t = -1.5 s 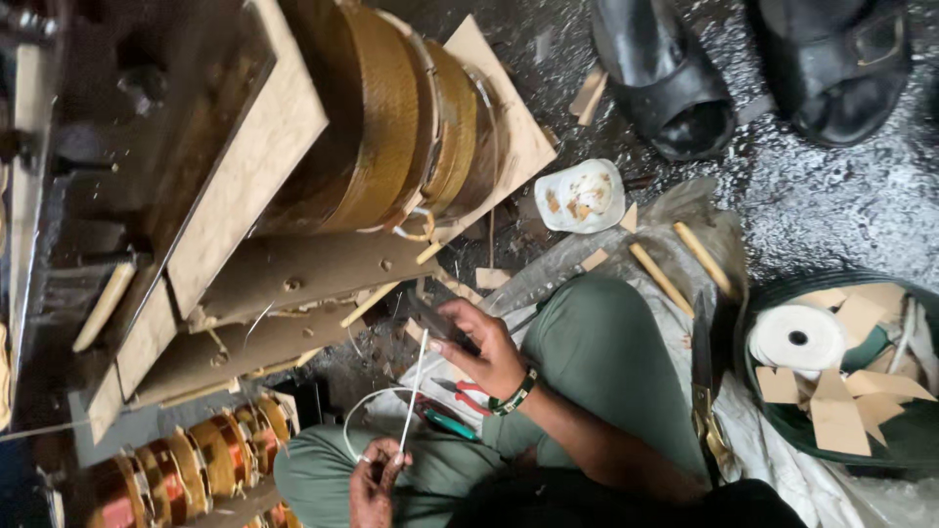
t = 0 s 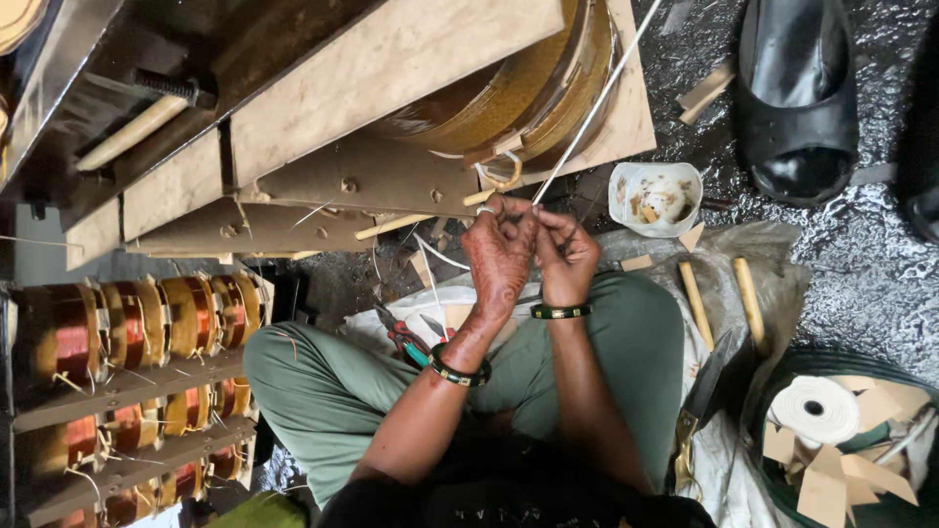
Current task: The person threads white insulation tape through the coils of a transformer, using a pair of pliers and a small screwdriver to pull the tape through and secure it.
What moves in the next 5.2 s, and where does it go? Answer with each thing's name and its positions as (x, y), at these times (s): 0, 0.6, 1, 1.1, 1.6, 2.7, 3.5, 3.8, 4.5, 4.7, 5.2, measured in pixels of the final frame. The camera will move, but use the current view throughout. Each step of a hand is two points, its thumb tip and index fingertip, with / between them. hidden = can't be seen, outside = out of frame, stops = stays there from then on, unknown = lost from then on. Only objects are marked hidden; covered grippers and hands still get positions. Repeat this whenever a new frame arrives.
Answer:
white insulation sleeve: (584, 129) (596, 123) (603, 112) (605, 108) (593, 115) (628, 113) (646, 117) (628, 133) (623, 135) (611, 141) hidden
dark flat knife: hidden hidden (537, 222) (541, 218) (666, 42) (670, 29) (674, 32) (668, 35) (674, 27) (671, 26) hidden
left hand: (532, 215)/(528, 211) (502, 192)/(506, 183) (524, 198)/(521, 195) (526, 201)/(523, 198) (543, 200)/(542, 199) (616, 223)/(613, 216) (669, 201)/(667, 201) (631, 218)/(633, 216) (573, 235)/(577, 229) (548, 226)/(552, 219) (507, 211)/(509, 196)
right hand: (538, 225)/(538, 215) (554, 224)/(553, 218) (558, 223)/(555, 217) (562, 218)/(558, 210) (634, 27)/(639, 3) (629, 12)/outside (625, 19)/(631, 11) (621, 19)/(629, 9) (629, 16)/outside (632, 25)/(634, 13) (641, 20)/(621, 32)

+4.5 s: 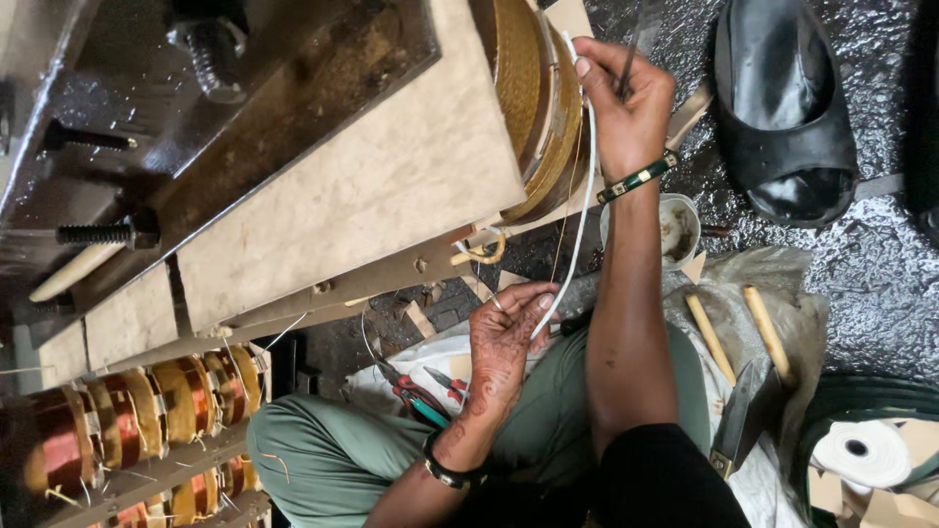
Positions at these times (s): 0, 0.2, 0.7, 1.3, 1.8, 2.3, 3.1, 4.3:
white insulation sleeve: (588, 191) (578, 193) hidden hidden hidden hidden (569, 185) (422, 468)
dark flat knife: (628, 69) (625, 63) hidden hidden hidden hidden (690, 26) (458, 431)
left hand: (550, 301)/(554, 290) (522, 292)/(527, 280) (477, 281)/(477, 266) (472, 284)/(466, 272) (474, 282)/(467, 273) (468, 284)/(465, 269) (474, 277)/(473, 267) (380, 462)/(383, 436)
right hand: (578, 62)/(577, 43) (584, 65)/(584, 52) (592, 63)/(572, 77) (592, 60)/(578, 56) (584, 50)/(583, 31) (598, 36)/(613, 1) (648, 18)/outside (424, 453)/(429, 451)

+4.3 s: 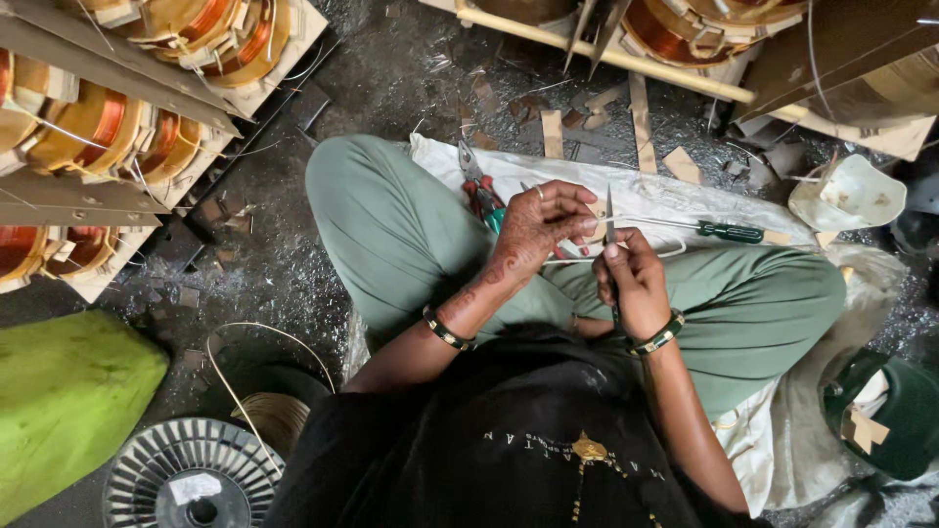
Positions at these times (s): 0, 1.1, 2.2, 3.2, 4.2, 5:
white insulation sleeve: (624, 257) (558, 325) (581, 272) (689, 311) (708, 296) (704, 295)
dark flat knife: (610, 249) (569, 416) (596, 273) (638, 303) stops
thin copper lead wire: hidden hidden hidden (834, 205) (873, 194) (867, 192)
left hand: (591, 226)/(589, 204) (548, 414)/(531, 393) (553, 323)/(566, 316) (790, 202)/(796, 189) (819, 220)/(808, 221) (811, 212)/(804, 214)
right hand: (611, 247)/(605, 248) (577, 392)/(598, 430) (618, 221)/(604, 211) (745, 251)/(756, 236) (754, 237)/(768, 220) (752, 238)/(757, 220)

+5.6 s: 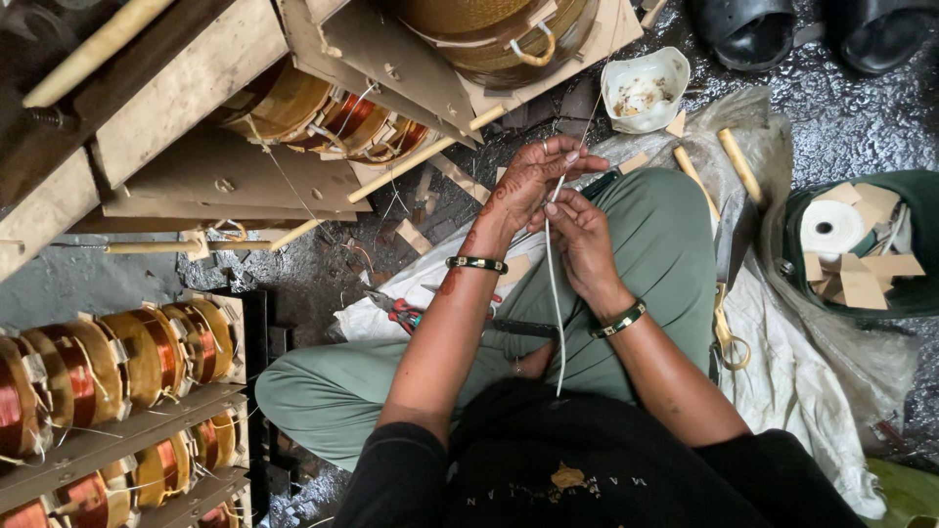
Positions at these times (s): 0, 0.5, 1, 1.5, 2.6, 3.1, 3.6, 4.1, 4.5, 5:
white insulation sleeve: (553, 279) (531, 253) (534, 232) (569, 243) (552, 245) (562, 220) (568, 222) (574, 196) stops
thin copper lead wire: (597, 104) (599, 106) (606, 110) (630, 73) (607, 92) (616, 89) (614, 89) (613, 43) (609, 45) (621, 34)
left hand: (574, 155)/(581, 153) (578, 152)/(585, 152) (578, 152)/(589, 154) (627, 105)/(629, 103) (599, 118)/(602, 115) (626, 53)/(632, 54) (623, 59)/(625, 56) (614, 62)/(616, 61) (606, 74)/(609, 74) (613, 51)/(621, 56)
right hand: (551, 205)/(546, 200) (566, 194)/(552, 188) (577, 179)/(564, 174) (590, 174)/(579, 166) (592, 152)/(593, 142) (608, 136)/(604, 123) (604, 128)/(602, 118) (604, 130)/(607, 122) (607, 106)/(594, 107) (610, 115)/(603, 114)

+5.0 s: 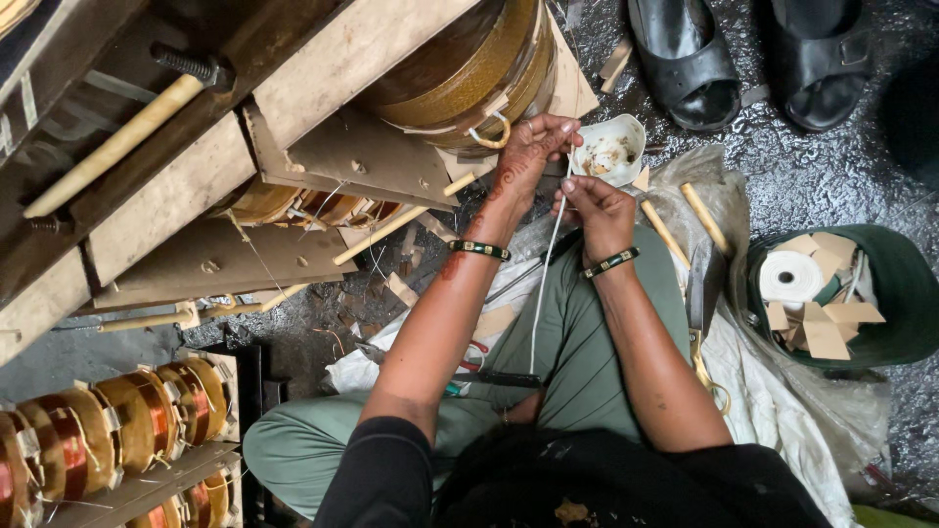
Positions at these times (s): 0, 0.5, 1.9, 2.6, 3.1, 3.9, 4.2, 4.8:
white insulation sleeve: (547, 261) (568, 245) (551, 244) (574, 234) (603, 210) (615, 199) (605, 198) (610, 187)
thin copper lead wire: (574, 110) (572, 104) (559, 95) (558, 77) (578, 61) (565, 48) (557, 43) (554, 37)
left hand: (568, 126)/(577, 128) (560, 117)/(576, 122) (568, 86)/(594, 81) (561, 88)/(586, 84) (563, 53)/(582, 38) (562, 49)/(569, 43) (561, 53)/(566, 47) (557, 47)/(565, 36)
right hand: (569, 183)/(563, 183) (578, 173)/(563, 174) (575, 153)/(568, 156) (567, 132)/(568, 121) (591, 105)/(582, 96) (589, 77)/(587, 66) (576, 89)/(586, 87) (577, 81)/(572, 77)

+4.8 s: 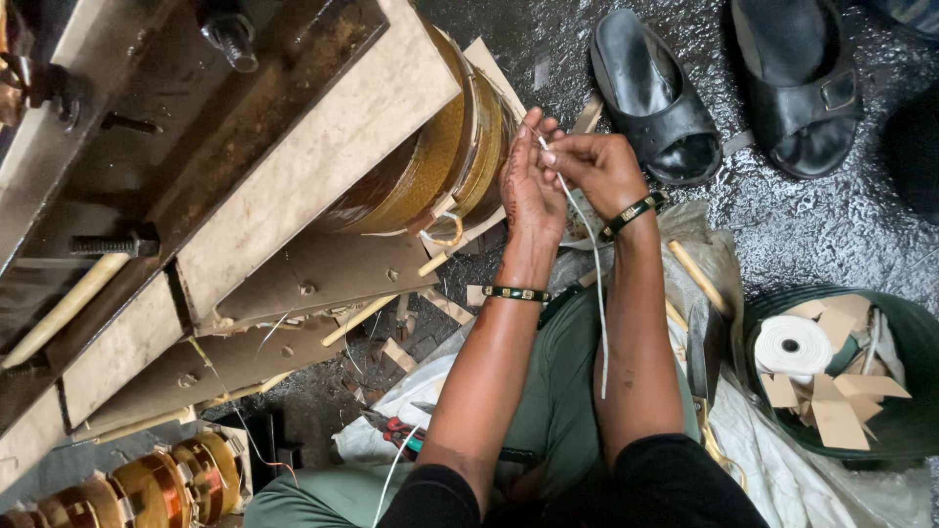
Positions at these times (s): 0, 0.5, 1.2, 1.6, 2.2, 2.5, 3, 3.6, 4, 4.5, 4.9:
white insulation sleeve: (597, 261) (592, 257) (589, 245) (606, 246) (596, 233) (589, 230) (590, 217) (592, 214) (591, 212) (587, 203) (588, 200)
right hand: (551, 160)/(546, 156) (553, 137)/(547, 151) (554, 145)/(554, 141) (561, 166)/(568, 156) (560, 150)/(554, 150) (555, 165)/(561, 159) (561, 151)/(556, 149) (560, 147)/(555, 157) (564, 158)/(567, 156) (562, 149)/(557, 155) (563, 153)/(558, 152)

